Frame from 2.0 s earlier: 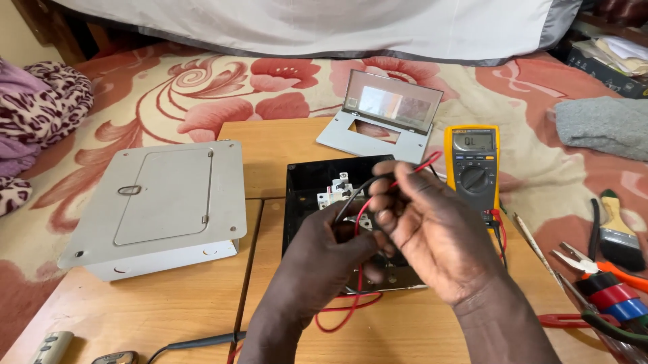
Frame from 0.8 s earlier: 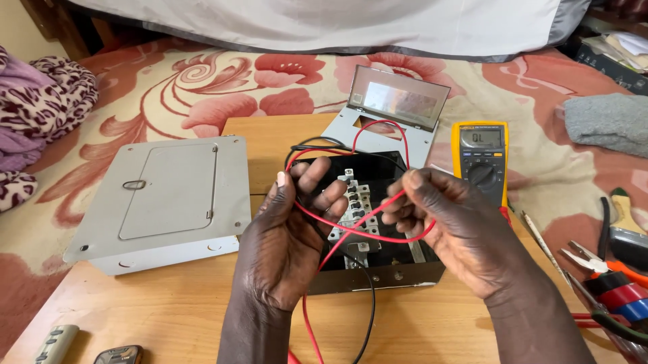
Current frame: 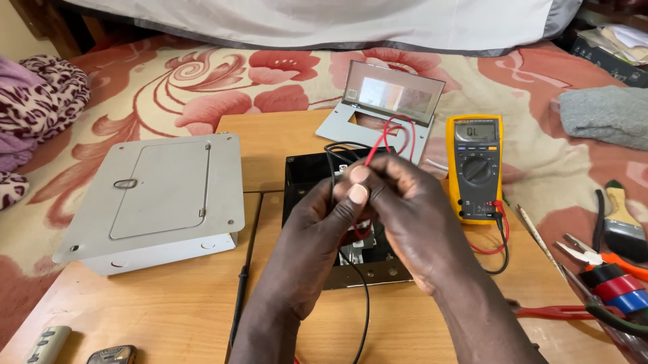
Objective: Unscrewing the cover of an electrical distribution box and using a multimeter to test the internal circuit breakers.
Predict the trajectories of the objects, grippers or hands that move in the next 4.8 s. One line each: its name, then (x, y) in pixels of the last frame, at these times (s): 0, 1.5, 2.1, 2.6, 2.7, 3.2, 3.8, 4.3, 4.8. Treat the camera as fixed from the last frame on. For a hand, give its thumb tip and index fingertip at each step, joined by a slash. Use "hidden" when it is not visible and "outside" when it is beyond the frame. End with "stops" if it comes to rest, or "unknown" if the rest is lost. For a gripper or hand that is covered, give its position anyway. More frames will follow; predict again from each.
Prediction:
red multimeter test lead with probe: (371, 158) (330, 207) (303, 301) (326, 257) (329, 259) (316, 198) (401, 184) (387, 198) (385, 199)
black multimeter test lead with probe: (349, 261) (362, 191) (276, 160) (347, 183) (342, 195) (301, 169) (307, 177) (314, 194) (321, 196)
left hand: (361, 189)/(364, 203) (296, 212)/(294, 246) (275, 174)/(291, 150) (345, 198)/(375, 208) (343, 207)/(354, 231) (308, 182)/(313, 198) (325, 195)/(328, 201) (322, 211)/(330, 211) (326, 213)/(334, 211)
right hand: (355, 172)/(348, 179) (453, 166)/(459, 158) (290, 276)/(301, 276) (346, 181)/(343, 200) (346, 178)/(340, 192) (308, 238)/(310, 222) (428, 151)/(428, 149) (404, 169)/(404, 163) (395, 173)/(394, 165)

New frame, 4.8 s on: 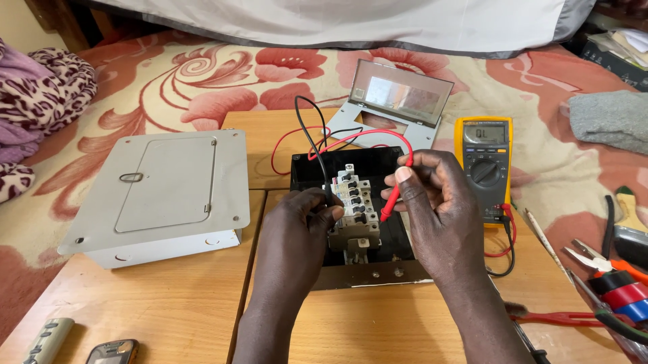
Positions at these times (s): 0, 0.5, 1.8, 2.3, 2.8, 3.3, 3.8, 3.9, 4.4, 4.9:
red multimeter test lead with probe: (393, 198) (388, 201) (379, 192) (375, 192) (373, 190) (380, 193) (382, 188) (381, 190) (384, 181) (381, 183)
left hand: (333, 211)/(340, 210) (333, 204)/(337, 211) (335, 197)/(334, 198) (335, 198)/(333, 201) (336, 204)/(326, 221) (336, 202)/(326, 221) (335, 197)/(335, 201) (336, 197)/(334, 201) (336, 202)/(327, 215) (336, 201)/(322, 220)
right hand: (404, 172)/(402, 165) (393, 179)/(394, 173) (364, 215)/(364, 207) (363, 212)/(364, 204) (355, 211)/(366, 205) (349, 212)/(361, 202) (367, 193)/(368, 206) (361, 201)/(363, 209) (361, 193)/(370, 210) (361, 194)/(374, 213)

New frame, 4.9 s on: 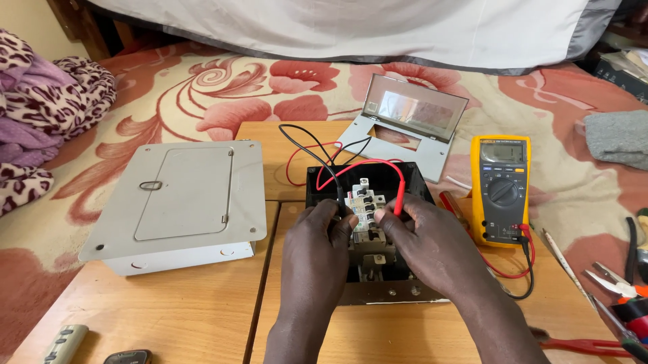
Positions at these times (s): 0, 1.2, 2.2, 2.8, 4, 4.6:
red multimeter test lead with probe: (399, 200) (414, 198) (407, 198) (405, 203) (395, 204) (394, 213)
black multimeter test lead with probe: (341, 200) (326, 196) (333, 199) (334, 199) (339, 201) (340, 201)
left hand: (352, 217)/(338, 236) (343, 211)/(344, 213) (341, 213)/(339, 225) (343, 212)/(339, 224) (346, 216)/(342, 228) (345, 217)/(342, 230)
right hand: (379, 211)/(390, 230) (398, 194)/(393, 203) (388, 207)/(383, 209) (385, 219)/(384, 215) (379, 218)/(376, 217) (364, 218)/(372, 225)

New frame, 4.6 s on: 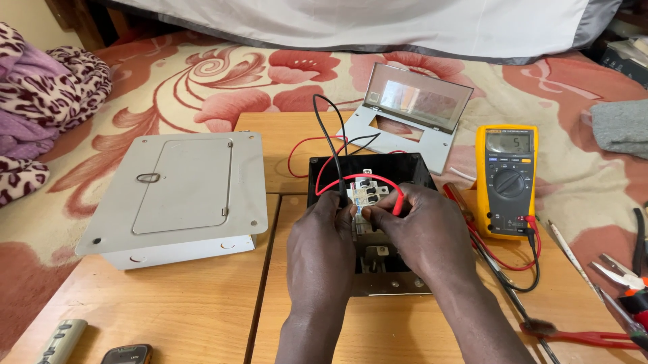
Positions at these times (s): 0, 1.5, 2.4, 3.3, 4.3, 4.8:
red multimeter test lead with probe: (398, 204) (405, 185) (395, 202) (404, 200) (397, 206) (395, 206)
left hand: (348, 208)/(345, 221) (354, 215)/(341, 220) (348, 218)/(337, 239) stops
right hand: (367, 210)/(376, 217) (392, 206)/(390, 210) (361, 224)/(387, 228) (390, 227)/(382, 224) (380, 224)/(380, 231) (381, 224)/(381, 233)

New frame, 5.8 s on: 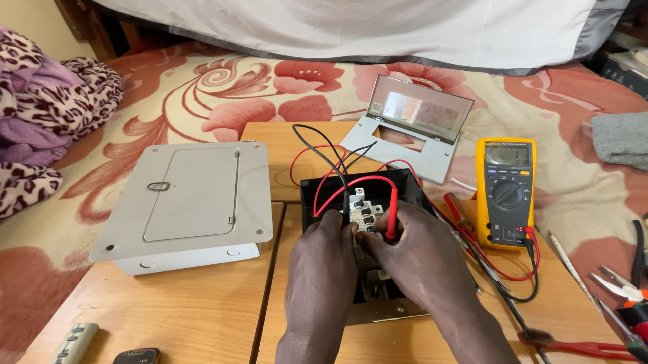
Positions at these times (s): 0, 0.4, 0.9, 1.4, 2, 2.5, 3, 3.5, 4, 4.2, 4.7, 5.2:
red multimeter test lead with probe: (392, 217) (394, 213) (402, 201) (404, 196) (409, 201) (405, 200) (403, 205) (404, 208) (412, 221) (414, 220) (394, 198) (388, 200)
black multimeter test lead with probe: (346, 206) (346, 205) (344, 206) (340, 202) (333, 203) stops
left hand: (348, 225)/(337, 248) (352, 224)/(338, 247) (349, 225)/(336, 246) (352, 218)/(342, 233) (344, 218)/(333, 241) stops
right hand: (356, 234)/(375, 236) (381, 234)/(379, 239) (388, 219)/(390, 224) (390, 204)/(388, 207) (396, 206)/(398, 208) (386, 215)/(392, 208) (376, 219)/(378, 225) (375, 219)/(381, 231) (378, 219)/(380, 223) (370, 219)/(389, 227) (382, 207)/(386, 209) (374, 220)/(371, 212)

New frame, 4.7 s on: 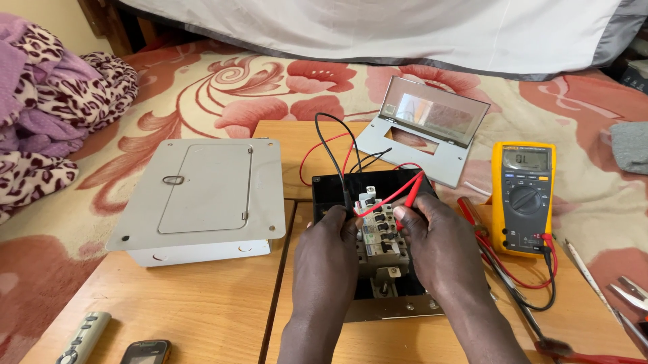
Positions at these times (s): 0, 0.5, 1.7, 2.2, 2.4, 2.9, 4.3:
red multimeter test lead with probe: (410, 199) (403, 201) (411, 205) (409, 206) (409, 207) (403, 213) (406, 205)
left hand: (355, 217)/(346, 242) (357, 218)/(348, 239) (348, 230)/(352, 241) (344, 233)/(350, 242) (347, 231)/(352, 240) (349, 229)/(352, 240) (346, 226)/(350, 243)
right hand: (398, 208)/(401, 210) (389, 220)/(385, 213) (389, 218)/(384, 223) (388, 218)/(384, 221) (388, 218)/(385, 225) (390, 229)/(379, 224) (386, 215)/(390, 226)

